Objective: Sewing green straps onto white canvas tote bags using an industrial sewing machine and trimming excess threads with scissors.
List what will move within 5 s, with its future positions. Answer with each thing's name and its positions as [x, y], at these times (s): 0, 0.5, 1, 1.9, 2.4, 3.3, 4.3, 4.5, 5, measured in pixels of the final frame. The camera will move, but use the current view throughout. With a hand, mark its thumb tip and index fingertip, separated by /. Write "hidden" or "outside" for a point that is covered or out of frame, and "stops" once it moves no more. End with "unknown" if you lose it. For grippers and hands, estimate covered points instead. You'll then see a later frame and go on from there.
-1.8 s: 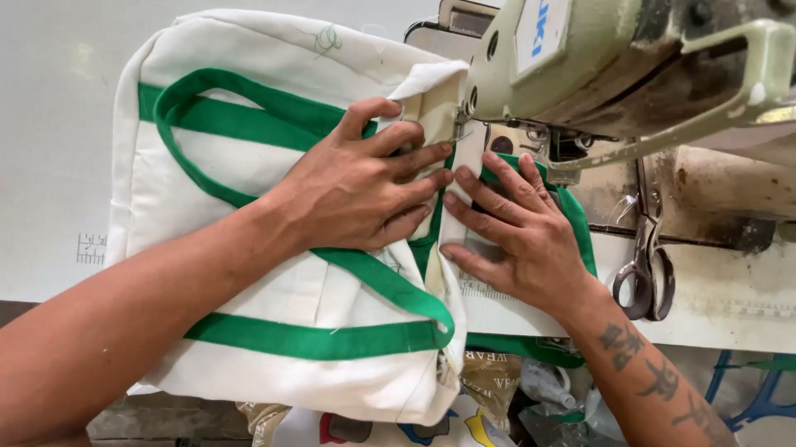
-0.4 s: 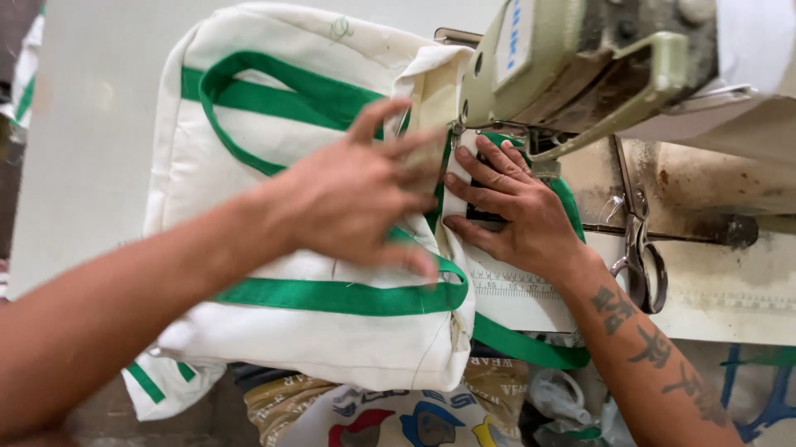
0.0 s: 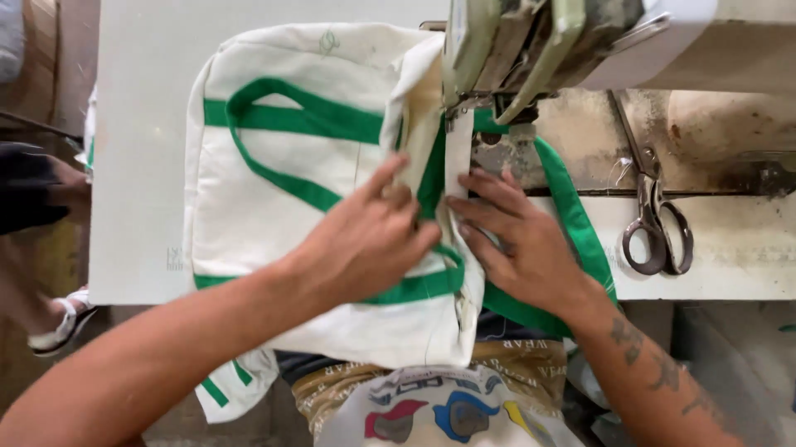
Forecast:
white canvas tote bag with green straps: [330, 186] [318, 184] [316, 190] [330, 201] [328, 205] [336, 206] [332, 217] [335, 216] [338, 219]
large metal scissors: [648, 186] [648, 186] [648, 186] [648, 186] [648, 186] [648, 186] [691, 242] [698, 251] [585, 401]
left hand: [417, 242]/[410, 237] [391, 203]/[403, 211] [399, 194]/[386, 210] [425, 332]/[449, 261] [425, 336]/[446, 274] [431, 399]/[430, 325] [429, 354]/[424, 355] [431, 358]/[424, 360] [443, 375]/[432, 372]
right hand: [464, 230]/[448, 203] [447, 227]/[435, 188] [442, 226]/[432, 228] [470, 329]/[472, 317] [462, 324]/[493, 358] [635, 420]/[621, 422] [675, 184]/[688, 194] [682, 276]/[677, 280] [508, 392]/[535, 384]

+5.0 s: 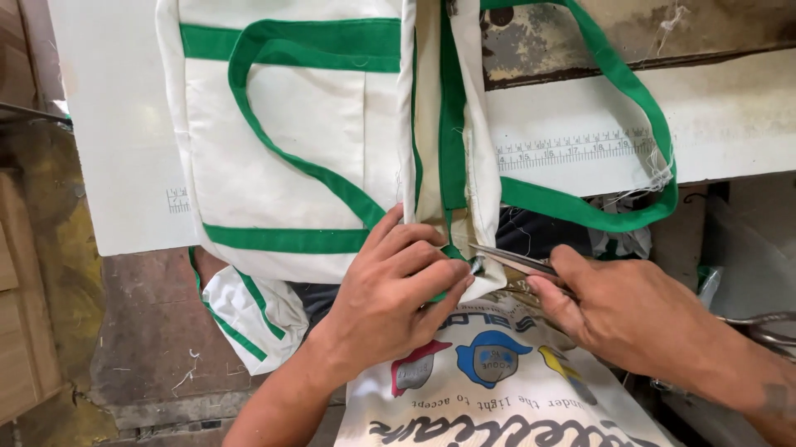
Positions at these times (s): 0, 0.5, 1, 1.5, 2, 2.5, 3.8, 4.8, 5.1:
white canvas tote bag with green straps: [333, 122] [332, 118] [336, 126] [325, 112] [323, 116] [323, 117] [316, 99] [305, 33] [314, 44]
large metal scissors: [622, 296] [755, 47] [768, 47] stops
left hand: [469, 277]/[458, 276] [473, 293]/[458, 303] [494, 330]/[478, 286] [455, 223]/[466, 172] [439, 186]/[446, 136] [437, 187]/[451, 144] [450, 148]/[455, 94] [423, 66]/[444, 36] [421, 46]/[428, 27]
right hand: [538, 299]/[566, 289] [712, 41]/outside [480, 216]/[517, 197] [470, 233]/[495, 220] [480, 243]/[487, 225] [497, 248]/[490, 236] [450, 165]/[452, 90] [453, 104]/[448, 30] [466, 90]/[459, 31]

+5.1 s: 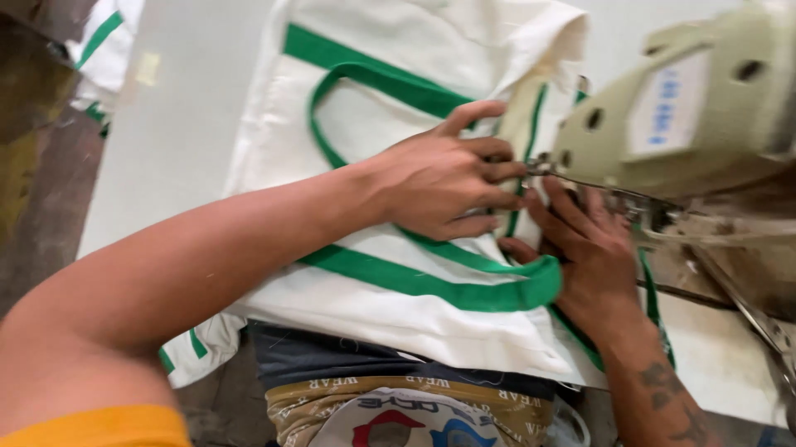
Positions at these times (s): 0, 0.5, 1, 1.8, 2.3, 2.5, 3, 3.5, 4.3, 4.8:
white canvas tote bag with green straps: [398, 155] [412, 235] [418, 219] [421, 215] [416, 214] [418, 209] [413, 212] [404, 211] [409, 205] [410, 211]
left hand: [507, 221]/[515, 202] outside [476, 404]/[473, 318] [500, 354]/[513, 309] [491, 346]/[511, 306] [481, 338]/[503, 306] [480, 342]/[503, 300] [465, 341]/[501, 293] [480, 301]/[507, 281] [487, 310]/[508, 291]
right hand: [514, 246]/[529, 199] [561, 323]/[555, 332] [499, 355]/[514, 347] [520, 348]/[521, 362] [489, 355]/[497, 350] [488, 356]/[489, 355] [550, 324]/[556, 298] [500, 297]/[523, 253] [508, 337]/[524, 356] [554, 316]/[553, 325]

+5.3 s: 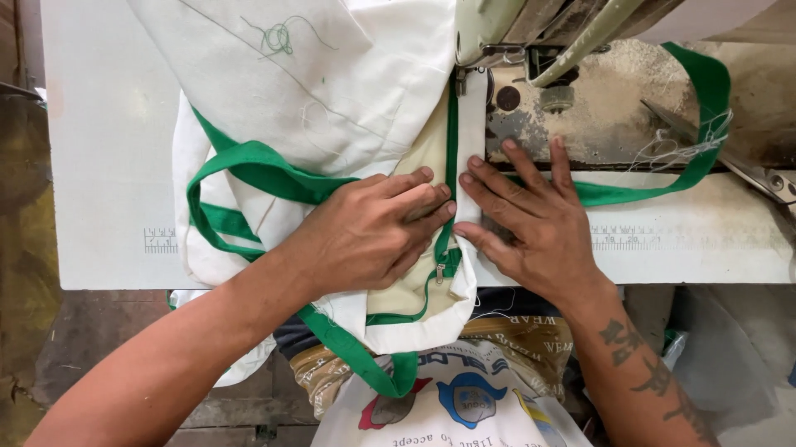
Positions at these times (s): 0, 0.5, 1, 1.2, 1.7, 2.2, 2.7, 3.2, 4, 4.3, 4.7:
white canvas tote bag with green straps: [330, 149] [326, 150] [320, 118] [316, 99] [329, 105] [337, 94] [328, 100] [327, 100] [329, 95] [325, 103] [321, 73]
left hand: [439, 234]/[453, 206] [433, 236]/[454, 200] [435, 208]/[455, 166] [433, 186]/[455, 143] [424, 291]/[425, 275] [456, 205]/[457, 149] [453, 210]/[453, 154] [452, 216]/[460, 144] [448, 213]/[461, 149] [449, 217]/[461, 156] [443, 187]/[461, 123]
right hand: [457, 225]/[461, 178] [458, 225]/[460, 179] [463, 202]/[461, 155] [465, 180]/[460, 133] [468, 162]/[464, 118] [472, 173]/[474, 127] [466, 171]/[465, 134] [468, 230]/[486, 229] [465, 202]/[470, 131] [458, 201]/[460, 140] [467, 178]/[466, 112]

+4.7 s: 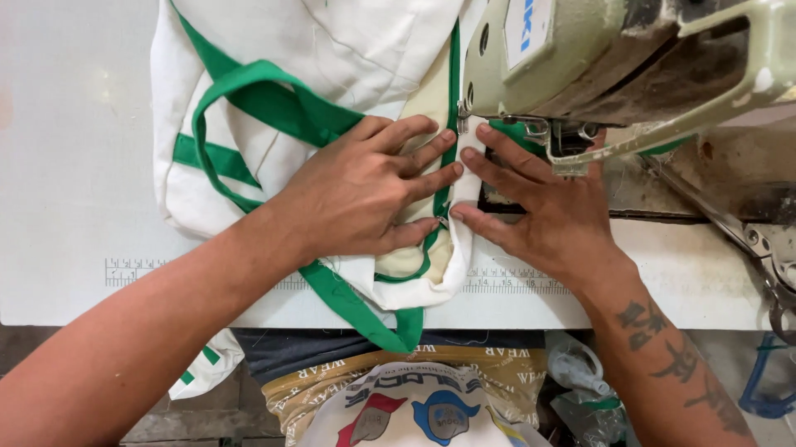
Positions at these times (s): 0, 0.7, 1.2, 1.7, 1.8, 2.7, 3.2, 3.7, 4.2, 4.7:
white canvas tote bag with green straps: [317, 106] [319, 75] [331, 98] [326, 151] [322, 142] [317, 116] [307, 122] [320, 131] [321, 147] [308, 131]
large metal scissors: [744, 233] [744, 233] [744, 233] [744, 233] [744, 233] [744, 233] [744, 233] [728, 225] [653, 312] [668, 286]
left hand: [438, 228]/[460, 165] [439, 197]/[461, 139] [381, 285]/[351, 240] [479, 270]/[495, 237] [444, 263]/[467, 215] [478, 220]/[508, 177] [422, 221]/[408, 224] [479, 276]/[467, 279] [490, 246]/[473, 264] [453, 279]/[454, 243]
right hand: [461, 217]/[465, 153] [756, 215]/[785, 189] [573, 261]/[595, 234] [451, 340]/[473, 297] [447, 325]/[465, 284] [496, 215]/[507, 187] [494, 332]/[493, 334] [671, 213]/[727, 195] [582, 294]/[583, 287] [592, 260]/[625, 259]

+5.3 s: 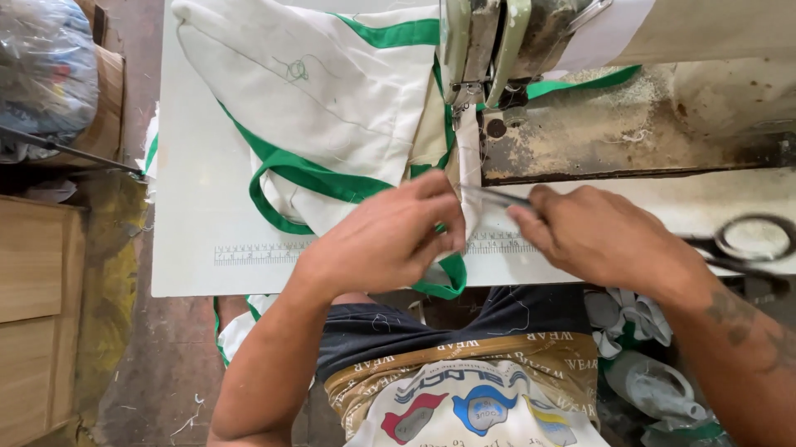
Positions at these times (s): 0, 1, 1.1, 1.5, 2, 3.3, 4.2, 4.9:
large metal scissors: [634, 226] [643, 221] [647, 224] [631, 242] [689, 164] [730, 183] stops
left hand: [453, 231]/[443, 238] [493, 233]/[469, 200] [475, 209]/[473, 197] [463, 186]/[457, 188] [386, 286]/[408, 253] [443, 212]/[445, 201] [457, 181]/[449, 169] [444, 183]/[463, 159]
right hand: [516, 210]/[545, 225] [566, 206]/[602, 213] [562, 207]/[597, 213] [527, 240]/[570, 249] [672, 162]/[659, 136] [465, 257]/[461, 239] [474, 214]/[468, 203] [478, 183]/[475, 171]

